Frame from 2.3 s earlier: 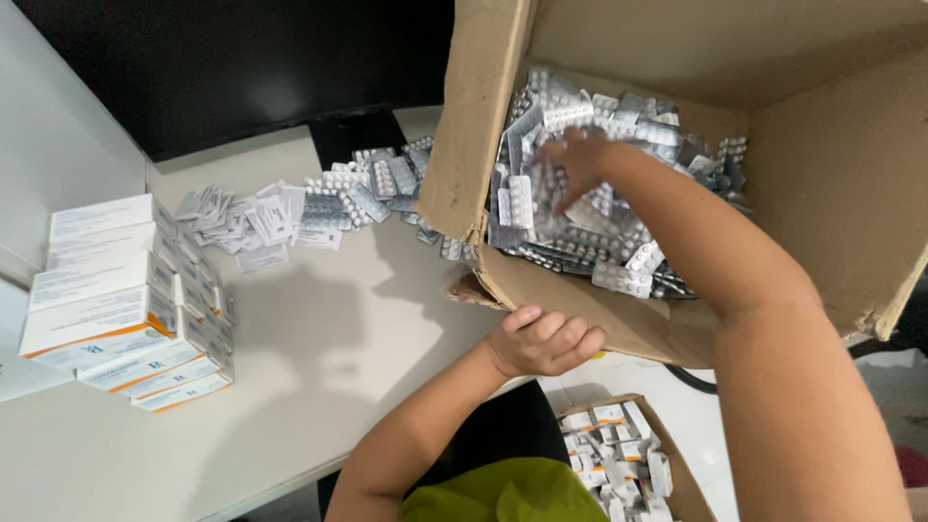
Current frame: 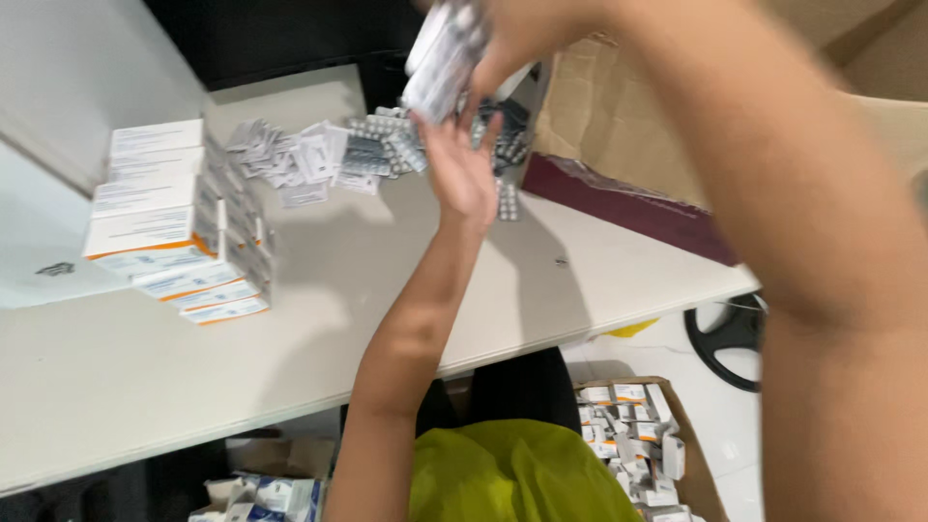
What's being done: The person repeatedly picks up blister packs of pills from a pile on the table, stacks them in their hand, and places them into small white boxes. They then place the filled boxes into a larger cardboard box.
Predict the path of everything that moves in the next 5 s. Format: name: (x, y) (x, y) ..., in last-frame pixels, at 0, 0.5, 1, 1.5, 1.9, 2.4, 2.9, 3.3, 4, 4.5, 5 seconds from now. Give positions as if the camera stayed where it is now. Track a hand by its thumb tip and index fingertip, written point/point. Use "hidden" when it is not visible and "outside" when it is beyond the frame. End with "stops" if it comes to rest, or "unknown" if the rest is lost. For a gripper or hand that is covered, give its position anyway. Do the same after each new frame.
handful of silver blister packs: (444, 61) (426, 164) hidden hidden hidden hidden hidden hidden hidden hidden hidden
small white and orange medicine box: hidden hidden hidden hidden hidden (474, 155) (370, 283) (320, 308) (369, 253) (374, 251) (331, 235)
left hand: (417, 122)/(444, 83) (400, 170)/(409, 160) (467, 225)/(464, 195) (482, 266)/(478, 238) (419, 261)/(410, 236) (388, 269)/(378, 244) (402, 289)/(322, 266) (326, 297)/(291, 300) (372, 275)/(339, 231) (376, 264)/(349, 229) (346, 246)/(303, 216)
right hand: (471, 124)/(417, 54) (441, 188)/(421, 146) (498, 258)/(482, 239) (505, 200)/(498, 195) (475, 194)/(472, 188) (471, 162)/(469, 157) (419, 300)/(412, 272) (338, 261)/(344, 258) (376, 222)/(372, 212) (380, 215)/(383, 216) (307, 167)/(298, 153)

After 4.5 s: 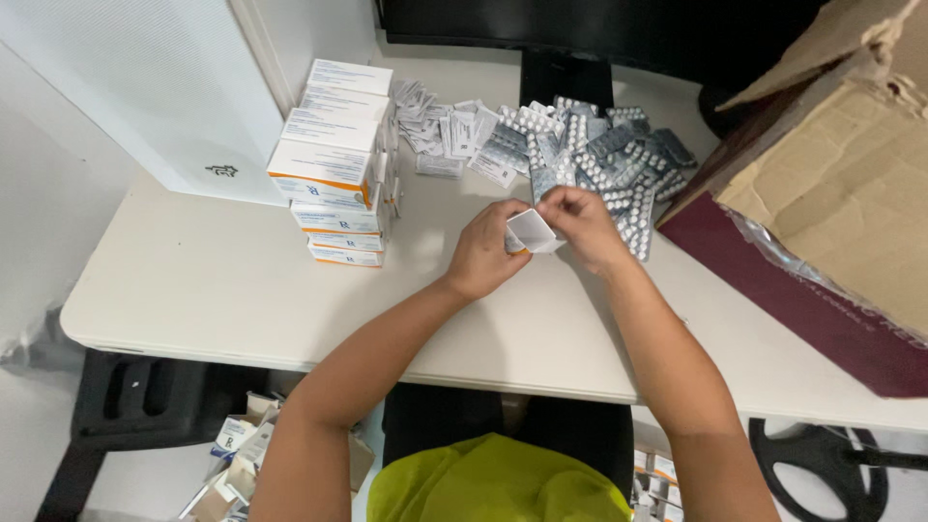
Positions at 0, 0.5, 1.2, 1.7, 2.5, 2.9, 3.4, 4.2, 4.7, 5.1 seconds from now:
small white and orange medicine box: (529, 233) (489, 197) (497, 204) (497, 200) (535, 218) (543, 219) (545, 216) (541, 219) (546, 219) (546, 224)
folded paper leaflet: hidden (466, 127) (461, 130) (525, 142) (548, 225) (550, 226) (550, 227) (551, 229) hidden hidden
left hand: (528, 247)/(524, 204) (504, 220)/(482, 177) (508, 220)/(491, 180) (506, 215)/(484, 173) (523, 227)/(545, 200) (525, 231)/(546, 204) (526, 232)/(546, 204) (526, 229)/(549, 207) (532, 235)/(554, 215) (534, 240)/(559, 217)
right hand: (544, 200)/(545, 203) (475, 131)/(472, 115) (465, 130)/(464, 129) (547, 138)/(555, 130) (561, 242)/(549, 236) (555, 257)/(554, 245) (561, 246)/(557, 236) (564, 244)/(558, 238) (550, 249)/(550, 238) (547, 254)/(548, 242)

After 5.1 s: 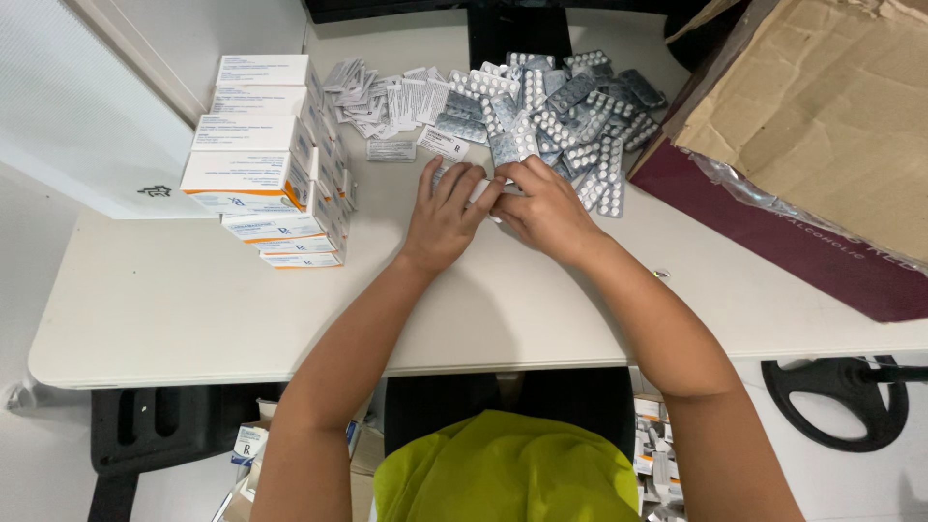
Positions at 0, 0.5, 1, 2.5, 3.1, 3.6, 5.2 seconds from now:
small white and orange medicine box: (470, 190) (460, 192) (463, 183) (390, 205) stops
stack of silver blister packs: hidden hidden hidden hidden (457, 164) (451, 174) (468, 186)
left hand: (484, 205)/(500, 177) (475, 205)/(484, 165) (483, 210)/(472, 154) (544, 217)/(538, 193) (471, 162)/(484, 148) (462, 165)/(475, 155) (481, 174)/(491, 164)
right hand: (497, 218)/(496, 206) (493, 224)/(489, 210) (618, 219)/(612, 191) (554, 151)/(561, 128) (505, 172)/(498, 165) (535, 165)/(528, 159) (826, 37)/(835, 4)

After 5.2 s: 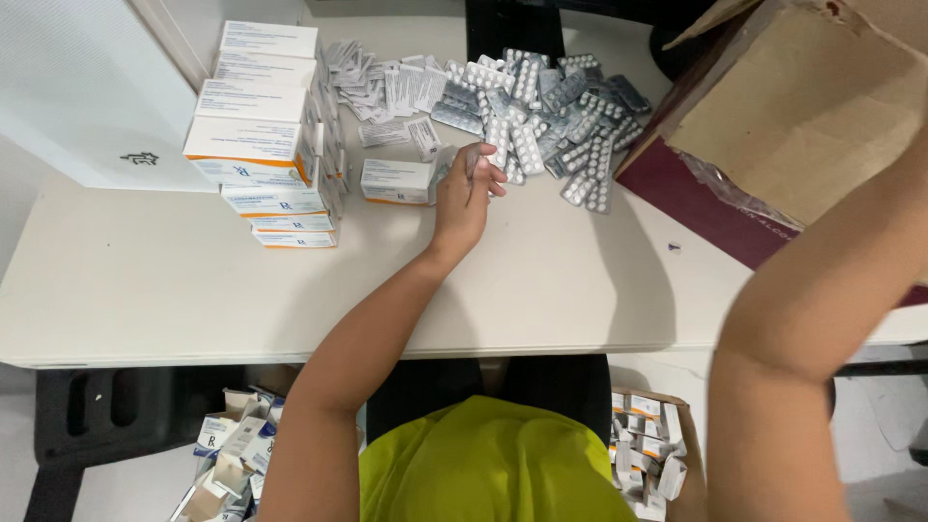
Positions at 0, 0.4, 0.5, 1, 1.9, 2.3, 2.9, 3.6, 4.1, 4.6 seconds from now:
stack of silver blister packs: (471, 168) (476, 163) (478, 164) (478, 162) (478, 159) (485, 161) (471, 164) (455, 159) (456, 163) (420, 138)
silver blister pack: hidden hidden hidden hidden hidden hidden (518, 171) (494, 186) (492, 196) hidden
left hand: (485, 157)/(493, 149) (488, 159)/(497, 150) (489, 159)/(499, 151) (492, 156)/(501, 150) (490, 152)/(500, 145) (473, 143)/(501, 152) (463, 148)/(490, 155) (459, 149)/(474, 150) (474, 150)/(471, 150) (437, 122)/(450, 135)
right hand: (811, 46)/(821, 17) (697, 60)/(689, 45) (611, 74)/(600, 69) (548, 107)/(547, 100) (633, 78)/(633, 73) (787, 24)/(804, 13) (530, 163)/(544, 155) (492, 204)/(505, 181) (495, 212)/(488, 186) (519, 198)/(522, 170)

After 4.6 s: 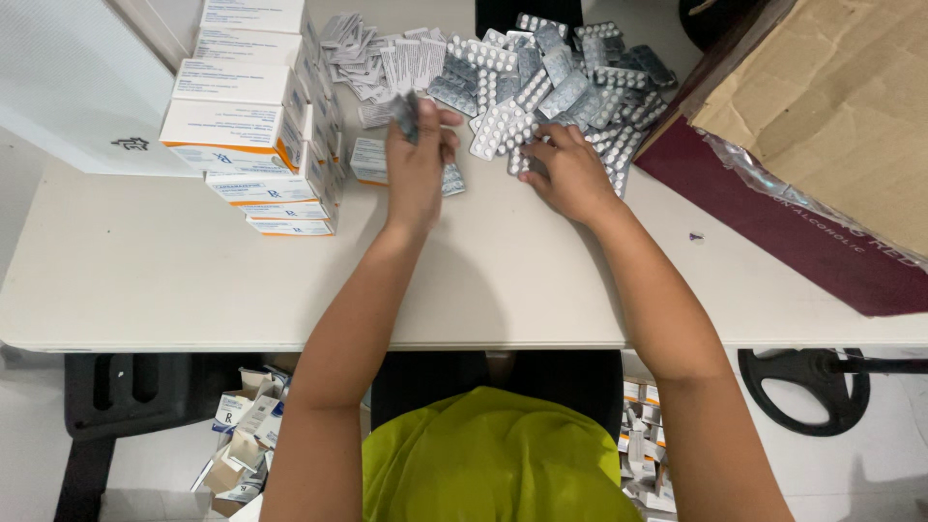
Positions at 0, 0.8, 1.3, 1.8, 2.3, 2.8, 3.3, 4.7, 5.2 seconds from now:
stack of silver blister packs: (410, 120) (462, 158) (451, 144) (471, 156) (390, 121) (436, 133) (474, 156) (487, 172) (487, 174)
silver blister pack: (522, 157) (522, 157) (517, 175) (498, 173) hidden hidden hidden hidden hidden
left hand: (427, 102)/(444, 116) (466, 129)/(475, 144) (468, 132)/(469, 133) (484, 140)/(489, 148) (416, 116)/(413, 98) (470, 134)/(462, 120) (495, 146)/(505, 155) (496, 152)/(502, 161) (497, 155)/(501, 160)
right hand: (522, 181)/(526, 151) (543, 140)/(544, 137) (515, 177)/(512, 150) (513, 174)/(514, 168) (464, 208)/(452, 181) (516, 187)/(523, 171) (501, 170)/(507, 156) (558, 174)/(564, 114) (552, 182)/(570, 149)

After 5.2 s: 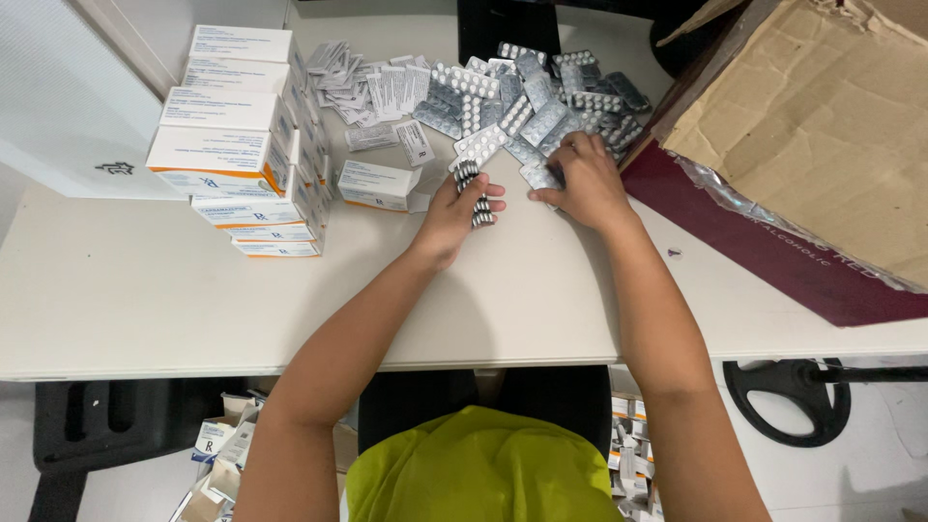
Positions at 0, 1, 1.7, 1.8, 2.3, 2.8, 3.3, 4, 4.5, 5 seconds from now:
stack of silver blister packs: (473, 193) (478, 193) (468, 190) (467, 189) (472, 189) (493, 213) (474, 191) (472, 190) (468, 189) (460, 184)
silver blister pack: hidden hidden (550, 145) (530, 146) (494, 173) hidden hidden hidden hidden hidden
silver blister pack: hidden hidden hidden hidden hidden (556, 175) (552, 184) (545, 196) (537, 145) (488, 195)
left hand: (483, 175)/(487, 180) (489, 180)/(487, 174) (473, 171)/(473, 171) (471, 169)/(475, 167) (489, 176)/(489, 168) (508, 203)/(511, 195) (490, 178)/(485, 169) (490, 179)/(481, 171) (478, 173)/(483, 168) (475, 171)/(469, 152)
right hand: (536, 200)/(552, 169) (507, 186)/(519, 170) (577, 152)/(571, 145) (559, 153)/(556, 143) (498, 197)/(497, 159) (479, 252)/(476, 172) (497, 195)/(502, 145) (533, 206)/(535, 162) (541, 156)/(552, 140) (484, 230)/(495, 190)

